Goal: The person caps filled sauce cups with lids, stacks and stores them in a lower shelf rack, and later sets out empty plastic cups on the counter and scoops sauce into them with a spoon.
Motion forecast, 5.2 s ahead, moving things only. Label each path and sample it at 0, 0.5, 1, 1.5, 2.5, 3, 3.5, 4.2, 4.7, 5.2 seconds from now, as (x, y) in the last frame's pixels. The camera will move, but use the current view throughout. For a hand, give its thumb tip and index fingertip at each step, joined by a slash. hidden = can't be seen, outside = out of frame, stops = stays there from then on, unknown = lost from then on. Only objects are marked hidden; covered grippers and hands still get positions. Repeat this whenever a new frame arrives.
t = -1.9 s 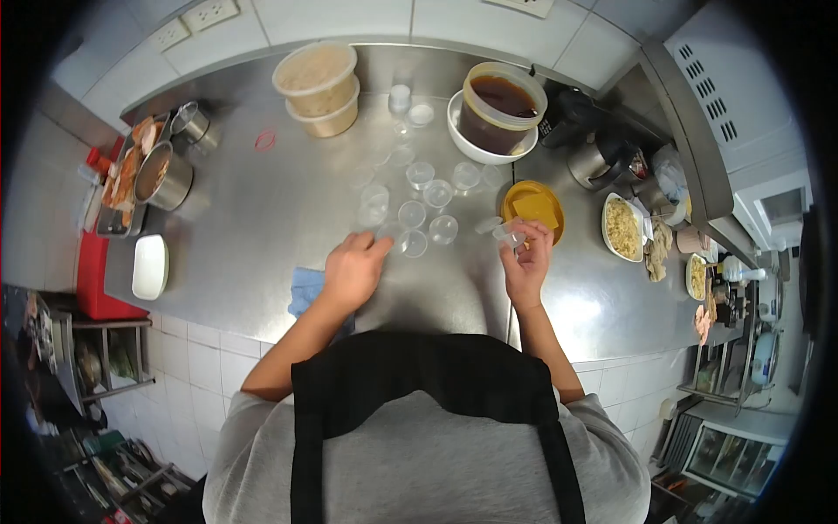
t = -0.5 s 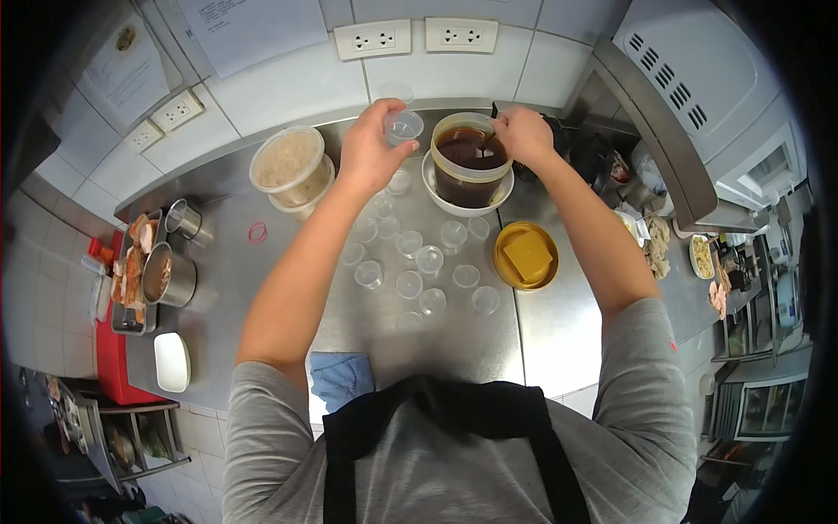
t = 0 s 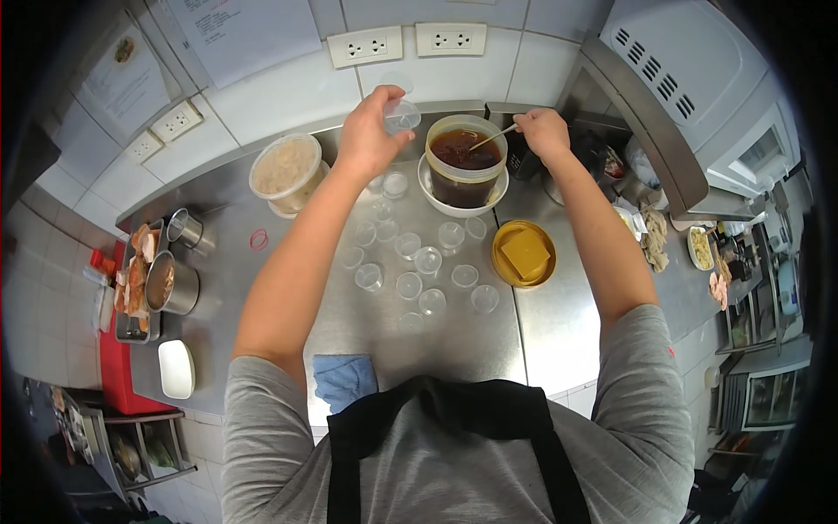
long metal spoon: (491, 138) (513, 137) (501, 93) (493, 99) (497, 104) (496, 110) (494, 98) (505, 111) (482, 132) (473, 149)
small clear plastic sauce cup: (401, 117) (424, 113) (458, 123) (459, 126) (459, 137) (453, 134) (449, 130) (446, 132) (349, 218) (297, 299)
left hand: (409, 134)/(399, 96) (428, 132)/(425, 85) (471, 140)/(445, 79) (472, 147)/(430, 91) (465, 154)/(432, 95) (461, 151)/(428, 84) (458, 149)/(421, 80) (455, 149)/(419, 82) (359, 232)/(293, 197) (363, 310)/(345, 286)
right hand: (516, 118)/(520, 124) (545, 117)/(548, 131) (538, 62)/(548, 71) (522, 73)/(531, 74) (536, 69)/(544, 73) (534, 80)/(542, 90) (537, 72)/(546, 77) (556, 98)/(556, 110) (506, 112)/(513, 113) (481, 134)/(486, 130)

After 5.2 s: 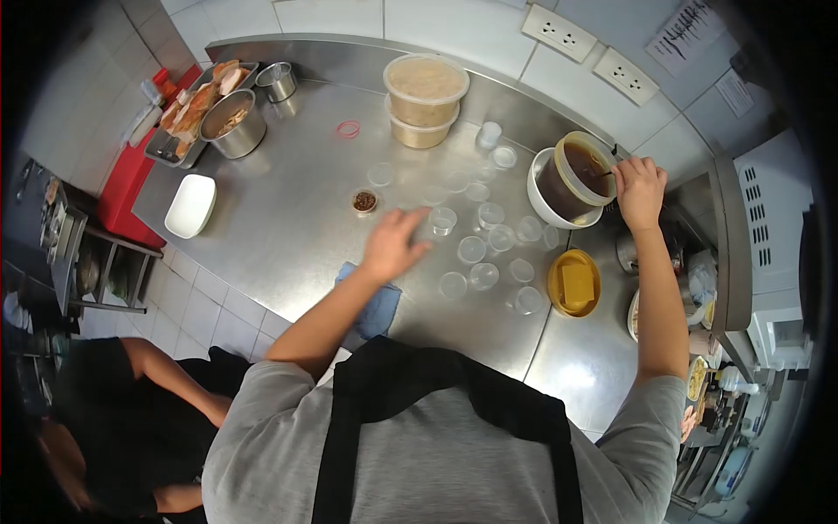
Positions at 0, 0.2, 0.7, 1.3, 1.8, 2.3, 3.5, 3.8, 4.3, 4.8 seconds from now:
long metal spoon: (602, 174) (611, 179) (626, 185) (632, 178) (632, 163) (607, 180) (648, 144) (641, 153) (645, 152) (612, 175)
small clear plastic sauce cup: (443, 220) (440, 229) (550, 127) (571, 121) (566, 119) (565, 117) (591, 145) (589, 150) (508, 165) (433, 208)
left hand: (425, 247)/(423, 215) (442, 245)/(436, 237) (556, 146)/(568, 113) (576, 138)/(592, 101) (569, 134)/(587, 97) (568, 133)/(584, 92) (596, 162)/(585, 94) (591, 168)/(585, 99) (507, 186)/(503, 122) (442, 266)/(448, 234)
right hand: (616, 167)/(621, 167) (625, 170)/(630, 172) (655, 176)/(656, 189) (666, 179)/(663, 189) (669, 170)/(668, 178) (642, 180)/(636, 192) (674, 153)/(680, 160) (668, 162)/(675, 168) (681, 160)/(684, 166) (620, 163)/(625, 164)

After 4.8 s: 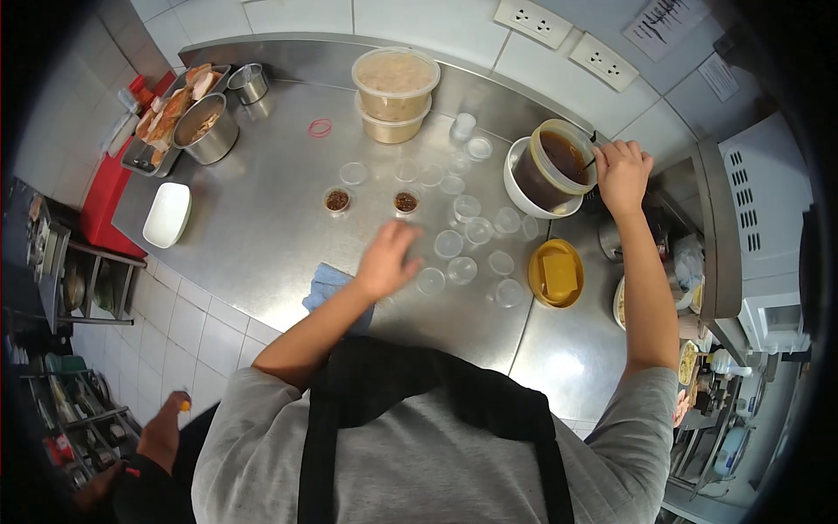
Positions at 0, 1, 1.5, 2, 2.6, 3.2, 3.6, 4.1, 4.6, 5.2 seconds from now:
long metal spoon: (591, 162) (594, 167) (606, 165) (635, 138) (626, 133) (622, 145) (586, 158) (599, 176) (607, 170) (620, 154)
small clear plastic sauce cup: (478, 231) (469, 238) (487, 150) (565, 131) (562, 137) (473, 198) (440, 222) stops
small clear plastic sauce cup: (461, 270) (461, 270) (461, 270) (461, 270) (461, 270) (461, 270) (451, 271) (421, 163) (523, 94) (550, 112)
left hand: (418, 262)/(422, 230) (466, 251)/(463, 244) (503, 170)/(503, 142) (572, 147)/(578, 93) (574, 154)/(558, 97) (481, 215)/(492, 164) (450, 271)/(470, 241) (433, 178)/(426, 157) (537, 102)/(527, 93) (547, 131)/(556, 77)
right hand: (599, 150)/(604, 151) (627, 158)/(624, 169) (641, 162)/(637, 173) (680, 146)/(675, 158) (657, 140)/(664, 145) (656, 143)/(662, 148) (599, 151)/(605, 151) (619, 162)/(621, 171) (640, 166)/(637, 180) (662, 162)/(658, 172)

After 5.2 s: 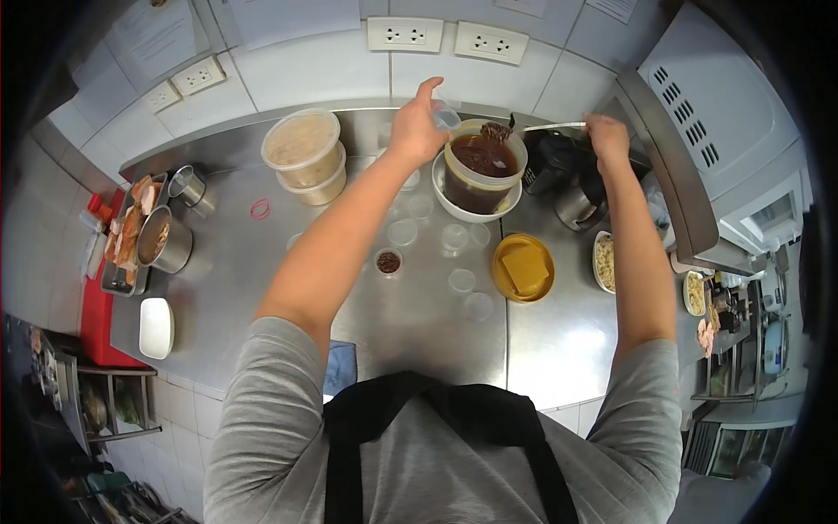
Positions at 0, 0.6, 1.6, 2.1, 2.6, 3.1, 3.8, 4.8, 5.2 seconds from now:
long metal spoon: (540, 127) (508, 96) (530, 99) (504, 149) (520, 156) hidden hidden hidden hidden
small clear plastic sauce cup: (445, 121) (473, 121) (406, 199) (327, 296) stops
small clear plastic sauce cup: (478, 307) (478, 307) (478, 307) (478, 307) (460, 311) (496, 371) (532, 432) (514, 408) (505, 407)
left hand: (451, 140)/(440, 83) (490, 138)/(445, 79) (412, 223)/(374, 166) (353, 311)/(320, 279) (456, 339)/(454, 330) (468, 336)/(482, 309) (499, 368)/(504, 361) (602, 366)/(608, 344) (611, 390)/(628, 363)
right hand: (585, 116)/(585, 128) (543, 87)/(553, 87) (590, 82)/(596, 88) (515, 137)/(521, 134) (539, 133)/(546, 141) (546, 149)/(557, 151) (550, 507)/(553, 507) (494, 408)/(497, 405) (557, 438)/(565, 433)

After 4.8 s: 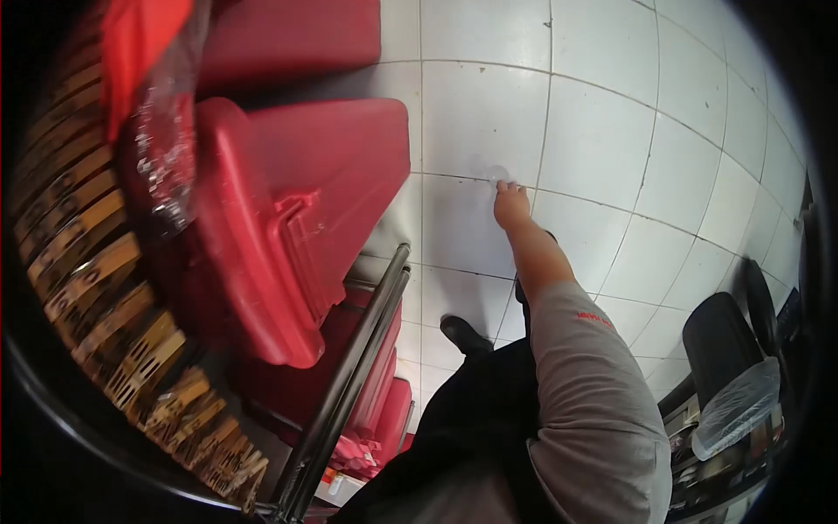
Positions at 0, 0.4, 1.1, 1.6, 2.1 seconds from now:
long metal spoon: hidden hidden outside (142, 491) outside
small clear plastic sauce cup: (501, 179) (413, 355) outside outside (201, 521)
right hand: (500, 200)/(500, 184) (460, 477)/(465, 458) outside (128, 483)/(124, 474) outside

